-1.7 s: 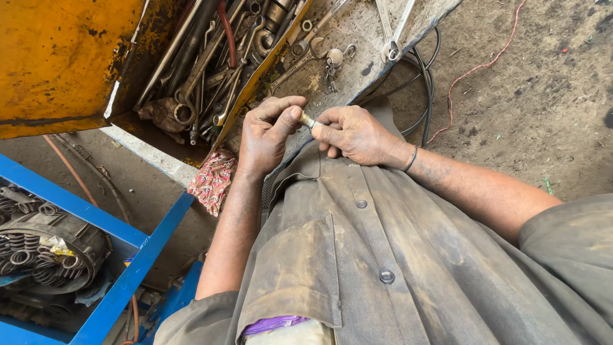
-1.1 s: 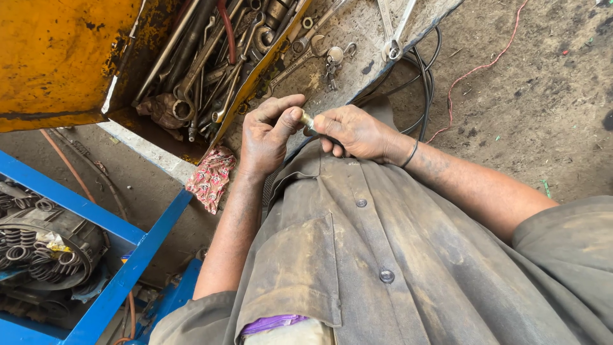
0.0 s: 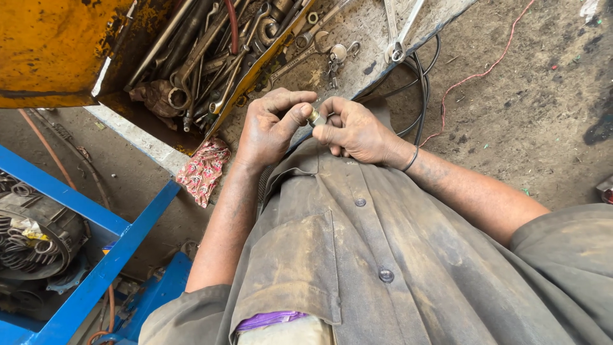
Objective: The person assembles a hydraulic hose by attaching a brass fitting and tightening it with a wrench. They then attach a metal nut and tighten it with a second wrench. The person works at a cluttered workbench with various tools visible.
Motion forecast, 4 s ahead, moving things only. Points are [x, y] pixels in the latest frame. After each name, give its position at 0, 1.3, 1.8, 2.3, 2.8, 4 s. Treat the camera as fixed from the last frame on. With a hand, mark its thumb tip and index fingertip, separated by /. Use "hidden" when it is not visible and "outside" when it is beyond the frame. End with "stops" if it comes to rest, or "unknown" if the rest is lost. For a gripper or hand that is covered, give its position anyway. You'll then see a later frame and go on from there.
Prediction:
black hose with brass fitting and nut: [315, 117] [322, 110] [322, 109] [327, 118] [306, 68] [304, 84]
left hand: [309, 107]/[313, 97] [317, 93]/[300, 108] [318, 88]/[310, 109] [324, 97]/[322, 119] [295, 73]/[317, 66] [310, 88]/[318, 106]
right hand: [317, 128]/[319, 124] [313, 122]/[320, 111] [313, 121]/[324, 112] [321, 124]/[315, 135] [310, 81]/[299, 70] [307, 65]/[293, 75]

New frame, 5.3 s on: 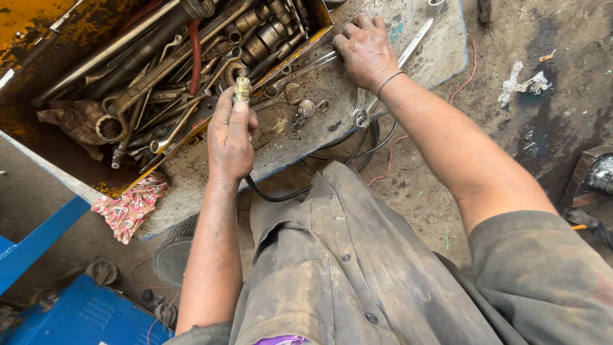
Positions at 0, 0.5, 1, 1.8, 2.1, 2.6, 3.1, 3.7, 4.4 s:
black hose with brass fitting and nut: [241, 98] [246, 98] [261, 93] [261, 107] [266, 116] [266, 126] [295, 114] [380, 140] [383, 176]
long silver combination wrench: [326, 58] [394, 94] [411, 57] [515, 101] stops
large open-ended wrench: [361, 96] [361, 96] [361, 96] [365, 61] [359, 60] [366, 43] [395, 89] [430, 144] [419, 208]
smaller open-ended wrench: hidden hidden hidden hidden [372, 53] hidden hidden [400, 149] [390, 199]
left hand: [242, 103]/[249, 88] [248, 104]/[252, 89] [263, 99]/[270, 92] [257, 118]/[266, 87] [260, 127]/[268, 97] [262, 138]/[270, 112] [294, 125]/[302, 104] [385, 141]/[384, 137] [383, 181]/[389, 172]
right hand: [345, 54]/[341, 44] [383, 98]/[394, 112] [399, 40]/[397, 45] [373, 76]/[384, 38] [374, 56]/[376, 33] [367, 34]/[374, 24] unknown

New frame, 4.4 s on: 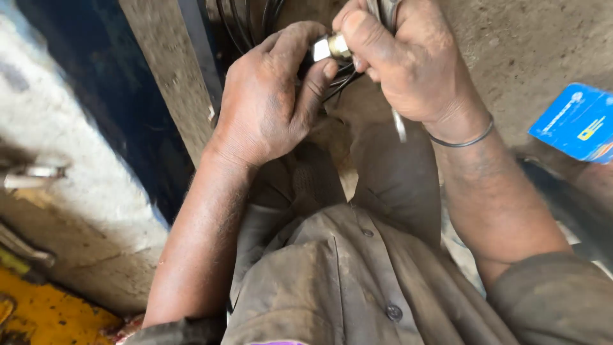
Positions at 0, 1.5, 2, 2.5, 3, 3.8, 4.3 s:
black hose with brass fitting and nut: [323, 49] [347, 157] [356, 144] [368, 136] [354, 92] [329, 70] [338, 76]
large open-ended wrench: [388, 48] [374, 167] [384, 142] [382, 149] [406, 225] [516, 218] [473, 183]
smaller open-ended wrench: [393, 38] [399, 168] [399, 156] [397, 152] [394, 203] [392, 142] [391, 117]
left hand: [329, 59]/[320, 26] [345, 181]/[363, 127] [352, 137]/[368, 112] [365, 130]/[381, 115] [339, 104]/[360, 70] [337, 103]/[339, 36] [370, 116]/[344, 37]
right hand: [356, 17]/[352, 42] [375, 171]/[369, 165] [390, 138]/[382, 128] [379, 163]/[365, 152] [404, 236]/[393, 220] [425, 188]/[418, 184] [403, 155]/[405, 143]

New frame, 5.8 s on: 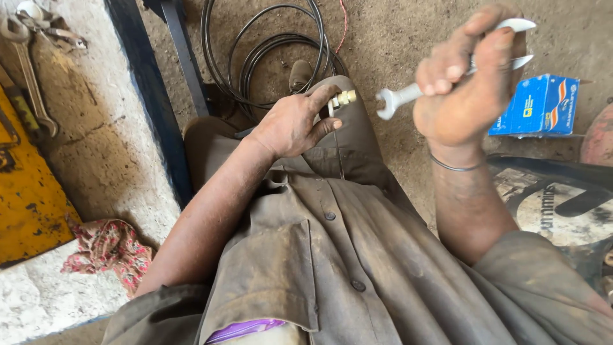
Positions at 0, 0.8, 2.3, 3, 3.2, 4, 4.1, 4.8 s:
black hose with brass fitting and nut: [336, 101] [336, 102] [336, 102] [339, 107] [344, 107] [305, 63] [307, 55] [304, 64]
large open-ended wrench: [455, 72] [385, 80] [358, 108] [356, 124] [359, 122] [332, 88] [331, 82] [330, 88]
smaller open-ended wrench: [336, 142] [334, 142] [333, 143] [336, 146] [341, 146] [306, 122] [301, 120] [299, 124]
left hand: [339, 123]/[337, 85] [337, 124]/[334, 88] [338, 127]/[332, 91] [342, 132]/[337, 90] [350, 130]/[340, 74] [288, 38]/[313, 71] [286, 32]/[312, 69] [288, 64]/[312, 84]
right hand: [495, 42]/[460, 46] [385, 8]/[362, 13] [356, 85]/[345, 101] [362, 110]/[344, 104] [358, 100]/[348, 92] [319, 55]/[315, 60] [316, 47]/[313, 54] [315, 56]/[315, 57]

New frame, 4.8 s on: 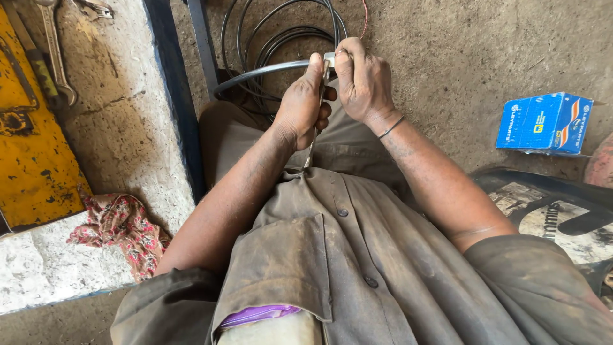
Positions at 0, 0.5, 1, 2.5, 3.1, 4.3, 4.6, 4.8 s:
black hose with brass fitting and nut: [329, 59] [327, 56] [319, 60] [256, 70] [261, 106] [281, 110] [252, 103] [224, 93]
large open-ended wrench: [352, 86] [353, 94] [349, 101] [323, 59] [313, 100] [321, 151] [341, 141] [370, 103]
smaller open-ended wrench: [317, 120] [317, 129] [314, 113] [284, 130] [280, 150] [302, 152] [288, 143] [269, 139]
left hand: [313, 57]/[333, 80] [313, 47]/[331, 72] [298, 45]/[318, 74] [226, 48]/[274, 58] [227, 72]/[289, 85] [253, 70]/[316, 113] [221, 67]/[288, 94] [189, 56]/[265, 87]
right hand: [342, 52]/[340, 53] [340, 46]/[333, 51] [340, 77]/[329, 58] [310, 65]/[321, 64] [302, 113]/[319, 107] [305, 175]/[303, 164] [328, 155]/[320, 140] [356, 117]/[345, 120]

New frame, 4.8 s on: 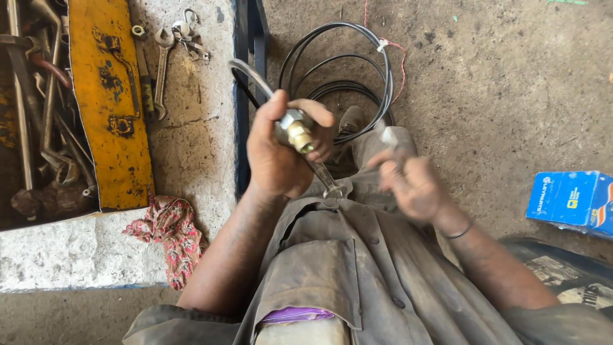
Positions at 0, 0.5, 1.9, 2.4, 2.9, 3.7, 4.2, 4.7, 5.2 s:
black hose with brass fitting and nut: [292, 125] [292, 136] [345, 144] [318, 126] [301, 126] [321, 140] [357, 194] [367, 161] [317, 130]
large open-ended wrench: [395, 158] [364, 142] [358, 184] [360, 170] [388, 146] [383, 155] [400, 220] [376, 195] [371, 178]
smaller open-ended wrench: [316, 165] [317, 175] [346, 180] [343, 168] [330, 166] [333, 177] [360, 201] [371, 186] [351, 174]
left hand: [275, 95]/[323, 126] [273, 105]/[326, 123] [324, 105]/[371, 161] [303, 98]/[344, 129] [286, 98]/[331, 125] [312, 114]/[352, 145] [358, 169]/[384, 211] [361, 127]/[386, 181] [311, 101]/[333, 135]
right hand: [381, 167]/[371, 168] [359, 149]/[383, 139] [328, 207]/[336, 130] [353, 178]/[370, 167] [399, 155]/[404, 147] [390, 164]/[394, 152] [395, 248]/[395, 226] [352, 208]/[355, 176] [381, 191]/[387, 181]

